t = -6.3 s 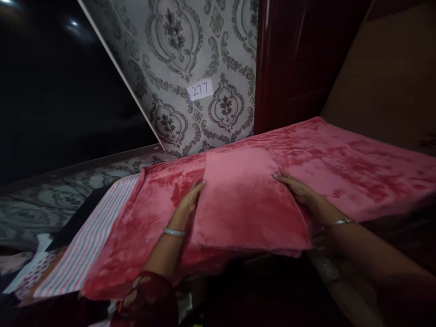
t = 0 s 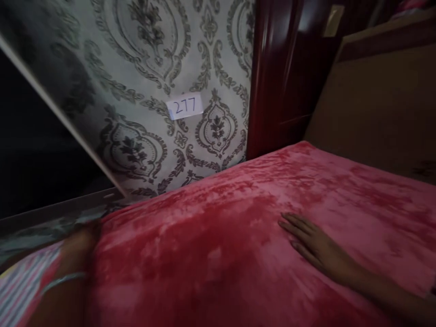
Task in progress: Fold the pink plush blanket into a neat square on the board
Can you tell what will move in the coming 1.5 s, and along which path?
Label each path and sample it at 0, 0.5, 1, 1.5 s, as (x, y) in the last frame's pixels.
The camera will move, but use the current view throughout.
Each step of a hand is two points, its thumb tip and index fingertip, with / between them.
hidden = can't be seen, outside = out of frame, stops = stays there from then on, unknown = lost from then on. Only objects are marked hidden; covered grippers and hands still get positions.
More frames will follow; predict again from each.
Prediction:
large pink-red plush blanket: (252, 236) (244, 229) (242, 244) (254, 231)
right hand: (291, 242)/(277, 224) (290, 240)/(276, 222) (288, 237)/(275, 220) (326, 189)/(313, 179)

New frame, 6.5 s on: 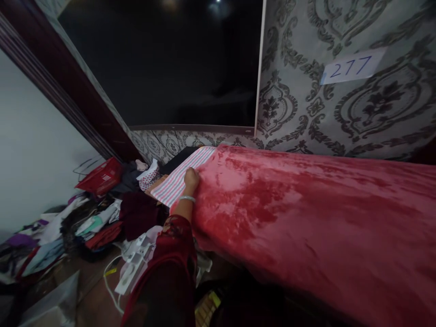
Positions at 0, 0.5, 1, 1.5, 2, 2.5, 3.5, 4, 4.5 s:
large pink-red plush blanket: (347, 223) (332, 217) (348, 225) (356, 228) (356, 231) (357, 239) (345, 232) (348, 235) (352, 240)
left hand: (197, 172)/(196, 173) (205, 174)/(206, 168) (205, 172)/(208, 168) (199, 167)/(202, 166) (210, 168)/(213, 165) (249, 180)/(248, 181) (247, 174)/(244, 178) (242, 186)/(241, 184) (223, 189)/(224, 190)

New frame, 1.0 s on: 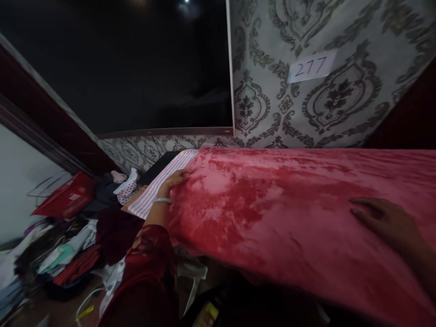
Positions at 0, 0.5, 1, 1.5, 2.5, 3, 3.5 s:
large pink-red plush blanket: (327, 213) (334, 215) (335, 219) (336, 225) (326, 221) (328, 224) (333, 229)
left hand: (189, 179)/(192, 175) (182, 174)/(185, 173) (194, 174)/(197, 170) (234, 182)/(234, 183) (232, 176)/(230, 180) (229, 189)/(227, 187) (209, 195)/(210, 196)

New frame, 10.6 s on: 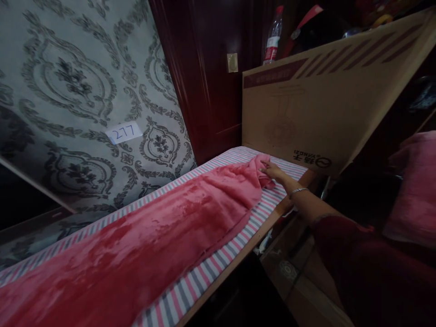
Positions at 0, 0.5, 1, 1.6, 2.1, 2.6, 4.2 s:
large pink-red plush blanket: (143, 245) (143, 247) (150, 244) (145, 241) (192, 226) (162, 216) (169, 220)
right hand: (258, 168)/(259, 165) (268, 134)/(268, 135) (233, 138)/(226, 127) (266, 187)/(262, 181) (274, 121)/(276, 123) (287, 179)/(288, 174) (272, 169)/(277, 160)

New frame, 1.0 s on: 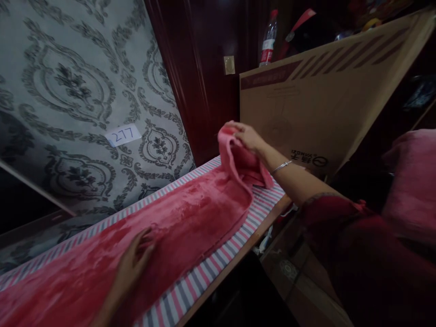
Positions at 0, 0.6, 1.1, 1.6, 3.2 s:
large pink-red plush blanket: (150, 245) (145, 243) (191, 227) (161, 218) (168, 221)
left hand: (156, 239)/(149, 229) (212, 204)/(208, 199) (214, 134)/(212, 133) unknown
right hand: (231, 140)/(223, 129) (264, 187)/(261, 181) (270, 122)/(272, 124) (284, 178)/(285, 173) (270, 169)/(275, 161)

